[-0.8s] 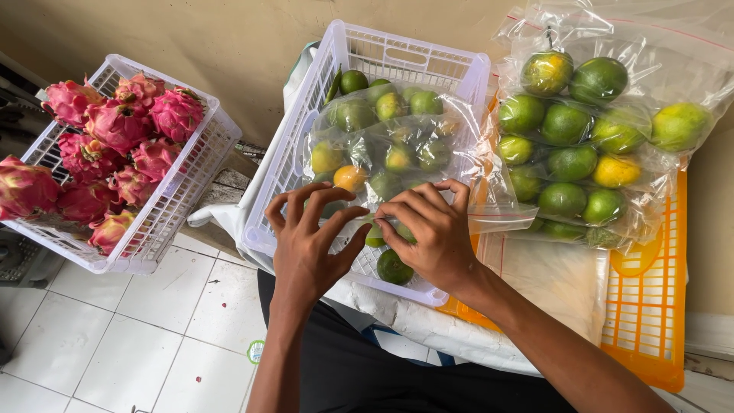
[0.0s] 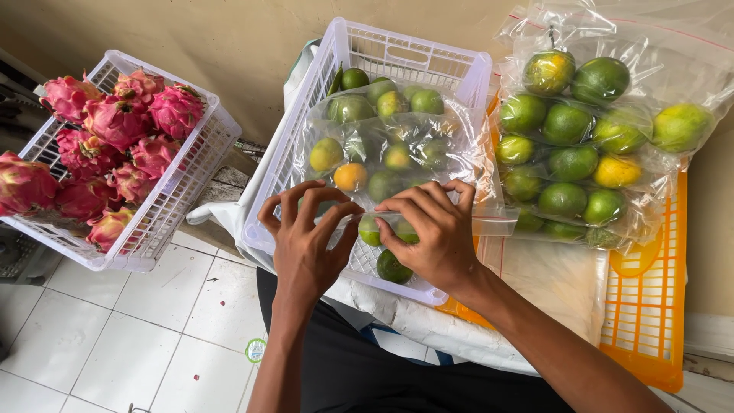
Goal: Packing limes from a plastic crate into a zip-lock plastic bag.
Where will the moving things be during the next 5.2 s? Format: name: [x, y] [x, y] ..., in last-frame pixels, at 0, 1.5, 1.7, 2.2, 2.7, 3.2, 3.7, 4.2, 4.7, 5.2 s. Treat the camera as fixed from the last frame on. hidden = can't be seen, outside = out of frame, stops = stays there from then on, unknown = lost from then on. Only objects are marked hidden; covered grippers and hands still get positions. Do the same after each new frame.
clear zip-lock bag of limes: [392, 158] [387, 159] [386, 158] [385, 157] [383, 153] stops

